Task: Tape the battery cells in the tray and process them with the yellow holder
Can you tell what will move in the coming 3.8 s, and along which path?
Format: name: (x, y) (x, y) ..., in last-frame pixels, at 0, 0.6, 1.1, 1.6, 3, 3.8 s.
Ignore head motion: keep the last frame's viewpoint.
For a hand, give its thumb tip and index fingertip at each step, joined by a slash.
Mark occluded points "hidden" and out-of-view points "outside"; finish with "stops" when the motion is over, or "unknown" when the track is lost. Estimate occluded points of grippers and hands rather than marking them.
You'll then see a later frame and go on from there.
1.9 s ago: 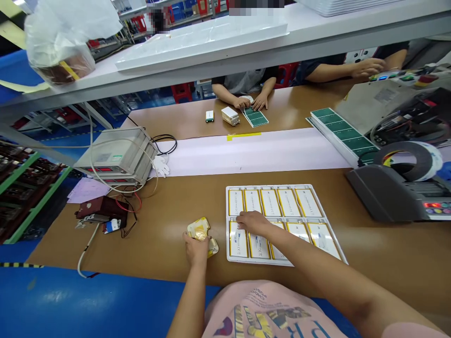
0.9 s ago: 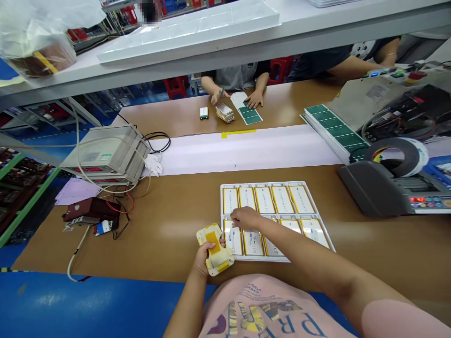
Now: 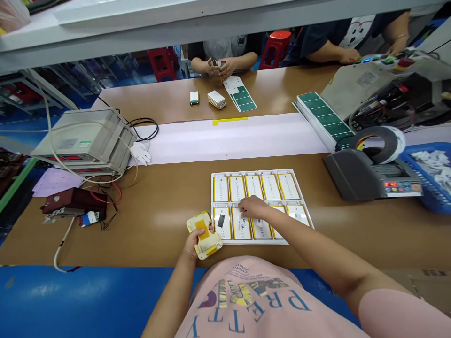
thin black pick tool: (241, 213) (262, 207) (259, 214) (280, 209) (305, 197) (309, 217)
left hand: (205, 231)/(210, 227) (205, 229)/(209, 223) (205, 228)/(209, 223) (205, 227)/(207, 220) (201, 227)/(204, 216) (200, 226)/(204, 215)
right hand: (244, 218)/(247, 213) (262, 210)/(265, 207) (263, 218)/(264, 214) (281, 215)/(283, 210) (305, 205)/(301, 202) (308, 228)/(302, 214)

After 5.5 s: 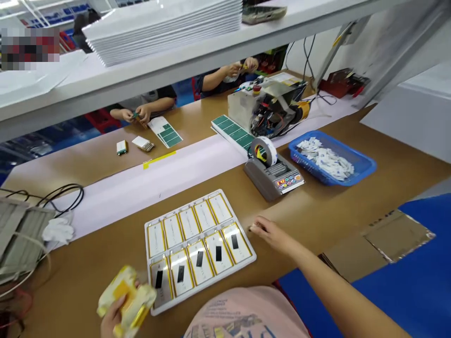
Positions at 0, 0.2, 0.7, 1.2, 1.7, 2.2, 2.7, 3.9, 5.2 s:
yellow holder: (127, 300) (159, 269) (178, 258) (184, 258) (182, 255) (181, 249) (181, 260) (124, 275) (151, 262)
yellow-edged battery cell with black tape: (236, 242) (236, 242) (236, 242) (221, 237) (181, 246) (180, 242) hidden hidden (111, 281)
yellow-edged battery cell with black tape: (218, 252) (218, 252) (218, 252) (218, 252) (218, 252) (218, 252) (218, 252) (218, 252) (157, 253)
yellow-edged battery cell: (220, 207) (220, 207) (220, 207) (220, 207) (220, 207) (221, 212) (181, 248) hidden hidden
thin black pick tool: hidden hidden hidden hidden (229, 207) (210, 221) (185, 239) hidden hidden
left hand: (126, 302)/(125, 288) (151, 264)/(160, 248) (163, 251)/(182, 240) (168, 247)/(191, 242) (164, 242)/(186, 237) (165, 236)/(184, 230) (159, 246)/(185, 235) (127, 262)/(126, 266) (132, 257)/(151, 243)
right hand: (253, 228)/(256, 228) (245, 232)/(249, 232) (240, 234)/(246, 238) (223, 239)/(224, 239) (232, 203)/(236, 204) (218, 203)/(227, 206) (179, 243)/(191, 238) (222, 253)/(231, 256) (212, 212)/(213, 208)

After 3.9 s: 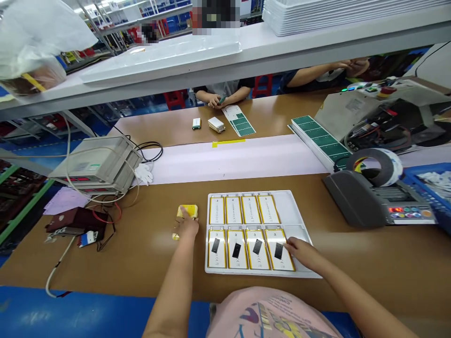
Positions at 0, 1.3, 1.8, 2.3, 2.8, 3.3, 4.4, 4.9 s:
yellow holder: (186, 218) (215, 218) (222, 221) (216, 229) (182, 216) (185, 216) (211, 228) (221, 232)
yellow-edged battery cell with black tape: (279, 250) (216, 212) (222, 215) hidden hidden hidden (181, 217) (181, 217)
yellow-edged battery cell with black tape: (257, 249) (257, 249) (257, 249) (257, 249) (257, 249) (262, 234) (211, 222) hidden
yellow-edged battery cell: (268, 208) (268, 208) (261, 202) (216, 224) hidden hidden hidden hidden
yellow-edged battery cell: (251, 209) (251, 209) (251, 209) (251, 209) (251, 209) (251, 209) (251, 209) (221, 226)
thin black pick tool: hidden hidden hidden (270, 227) (268, 246) hidden hidden hidden
left hand: (192, 209)/(187, 212) (202, 206)/(217, 203) (205, 207)/(226, 205) (210, 221)/(219, 211) (194, 216)/(178, 205) (189, 215)/(182, 208) (193, 216)/(213, 211) (199, 218)/(227, 212)
right hand: (282, 241)/(288, 249) (282, 199)/(280, 197) (261, 199)/(263, 204) (272, 224)/(276, 229) (270, 240)/(275, 246) (268, 232)/(269, 237) (255, 198)/(261, 207) (226, 218)/(235, 219)

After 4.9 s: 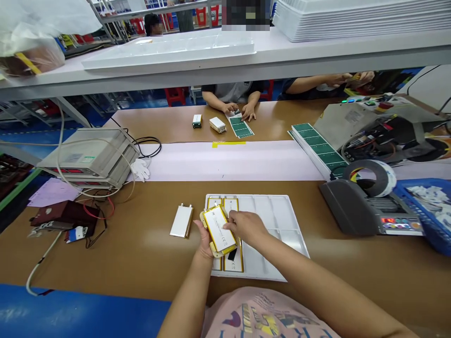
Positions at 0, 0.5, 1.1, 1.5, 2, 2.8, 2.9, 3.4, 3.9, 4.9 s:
yellow holder: (219, 234) (175, 226) (182, 215) (197, 223) (195, 234) (200, 237) (201, 235) (174, 234) (179, 216) (190, 238)
yellow-edged battery cell with black tape: (233, 258) (233, 258) (235, 248) (229, 221) (195, 229) (199, 231) (199, 229) hidden hidden (175, 217)
yellow-edged battery cell with black tape: (216, 262) (216, 262) (216, 262) (216, 262) (216, 262) (216, 262) (216, 262) (216, 262) (216, 262) (191, 233)
yellow-edged battery cell: (220, 228) (180, 219) hidden hidden hidden hidden hidden hidden hidden hidden
yellow-edged battery cell: (231, 206) (231, 206) (231, 206) (231, 206) (231, 206) (230, 209) (219, 213) (175, 229) hidden hidden
thin black pick tool: hidden (245, 250) (243, 233) (242, 222) (240, 209) (236, 227) (235, 230) (232, 242) (224, 248) (223, 216)
left hand: (198, 219)/(227, 214) (185, 219)/(181, 210) (191, 218)/(177, 203) (194, 218)/(202, 213) (180, 222)/(198, 215) (186, 222)/(204, 218) (187, 221)/(205, 216) (167, 227)/(182, 215) (189, 218)/(179, 200) (173, 223)/(196, 219)
right hand: (226, 220)/(234, 221) (254, 252)/(250, 249) (239, 246)/(239, 248) (235, 221)/(232, 223) (245, 208)/(246, 208) (232, 207)/(234, 212) (221, 210)/(223, 214) (234, 235)/(241, 239) (227, 245)/(231, 249) (221, 211)/(229, 216)

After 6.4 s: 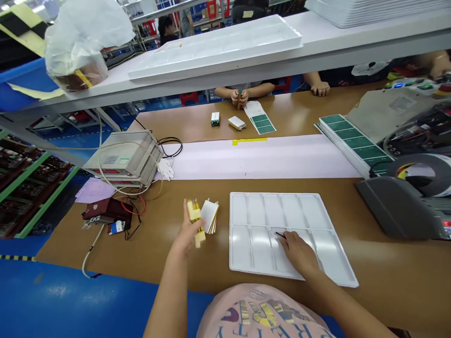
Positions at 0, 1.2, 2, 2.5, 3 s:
yellow holder: (196, 223) (209, 208) (174, 216) stops
yellow-edged battery cell with black tape: (209, 214) hidden (201, 211) (203, 206) (205, 200)
thin black pick tool: (280, 235) (280, 233) hidden hidden (269, 215)
left hand: (205, 220)/(196, 206) (212, 216)/(202, 199) (188, 205)/(192, 203) unknown

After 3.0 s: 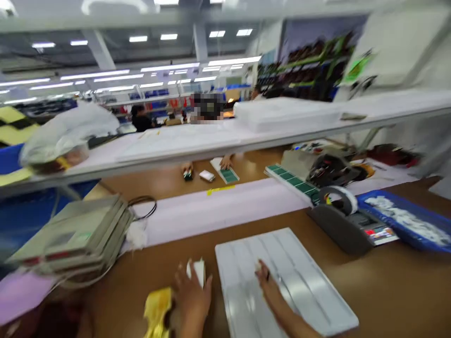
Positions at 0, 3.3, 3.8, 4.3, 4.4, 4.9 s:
white plastic tray: (276, 284) (320, 255) (327, 228) (335, 197) (331, 192) (396, 153)
yellow-edged battery cell with black tape: (199, 272) (236, 185) (236, 185) hidden hidden hidden
thin black pick tool: (265, 271) outside outside (448, 277) outside hidden
right hand: (260, 272)/(258, 265) outside/(433, 298) unknown

